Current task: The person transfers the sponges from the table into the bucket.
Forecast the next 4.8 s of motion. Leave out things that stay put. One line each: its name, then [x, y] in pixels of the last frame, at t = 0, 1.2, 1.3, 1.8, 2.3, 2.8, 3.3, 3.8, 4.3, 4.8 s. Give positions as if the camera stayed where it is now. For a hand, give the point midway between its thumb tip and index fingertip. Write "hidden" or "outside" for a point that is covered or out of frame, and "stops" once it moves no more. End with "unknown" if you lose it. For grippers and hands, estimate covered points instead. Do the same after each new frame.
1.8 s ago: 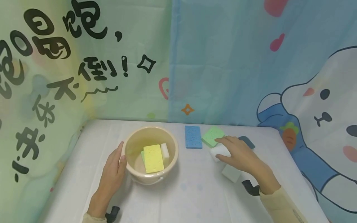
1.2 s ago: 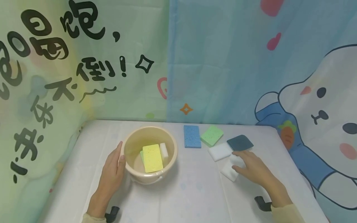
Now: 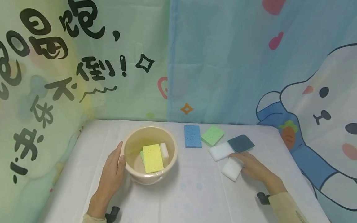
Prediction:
white rectangular sponge: [233, 168] [224, 164] [222, 162] [213, 154] [201, 145] [180, 144] [158, 152] [144, 159] [135, 161] [135, 161]
right hand: [244, 159] [238, 158] [237, 157] [230, 150] [220, 142] [199, 141] [175, 147] [159, 153] [157, 155] [169, 148]

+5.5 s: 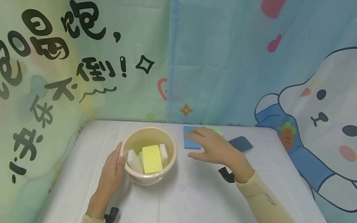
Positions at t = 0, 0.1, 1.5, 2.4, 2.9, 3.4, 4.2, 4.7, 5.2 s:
white rectangular sponge: hidden hidden [218, 154] [218, 154] [219, 153] [217, 151] [205, 141] [194, 139] [182, 139]
right hand: [198, 144] [202, 144] [227, 150] [228, 151] [228, 150] [228, 148] [217, 140] [205, 137] [195, 137]

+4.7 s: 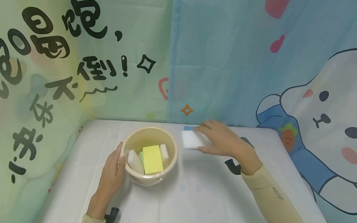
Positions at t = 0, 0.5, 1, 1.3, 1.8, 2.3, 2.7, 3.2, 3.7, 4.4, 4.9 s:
white rectangular sponge: [195, 139] [184, 139] [175, 140] [167, 141] [155, 144] [147, 145] stops
right hand: [206, 137] [196, 138] [188, 139] [180, 139] [170, 142] [162, 143] [161, 144] [166, 138] [183, 134] [206, 135] [218, 136]

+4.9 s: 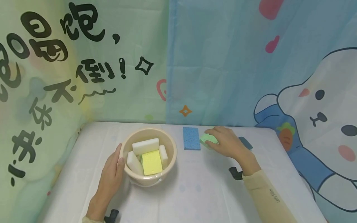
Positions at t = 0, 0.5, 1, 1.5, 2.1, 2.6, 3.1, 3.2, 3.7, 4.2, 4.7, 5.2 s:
light green sponge: [208, 139] [208, 139] [209, 138] [207, 137] [207, 136] [207, 133] [209, 135] [209, 135] [206, 137] [197, 136] [179, 138] [158, 144]
right hand: [216, 136] [224, 133] [226, 136] [220, 136] [217, 134] [219, 135] [222, 137] [222, 138] [221, 140] [213, 140] [195, 142] [175, 146]

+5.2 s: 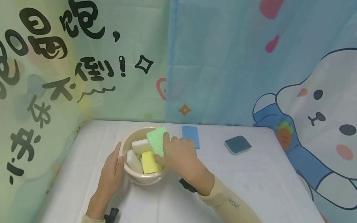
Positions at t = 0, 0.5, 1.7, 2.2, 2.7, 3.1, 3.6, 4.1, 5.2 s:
light green sponge: [158, 142] [149, 150] [150, 159] stops
right hand: [175, 145] [164, 154] [164, 151] [187, 143] [208, 139] [224, 138] [239, 139] [245, 140] [246, 142]

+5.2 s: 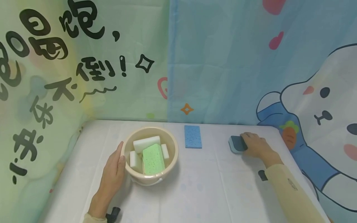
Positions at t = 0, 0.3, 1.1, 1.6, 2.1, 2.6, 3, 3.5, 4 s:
dark teal scouring sponge: [239, 144] [235, 143] [223, 139] [213, 136] [202, 133] [185, 132] [169, 134] [149, 144] [141, 151]
right hand: [249, 141] [245, 141] [232, 139] [223, 136] [213, 134] [198, 133] [184, 135] [166, 144] [158, 150]

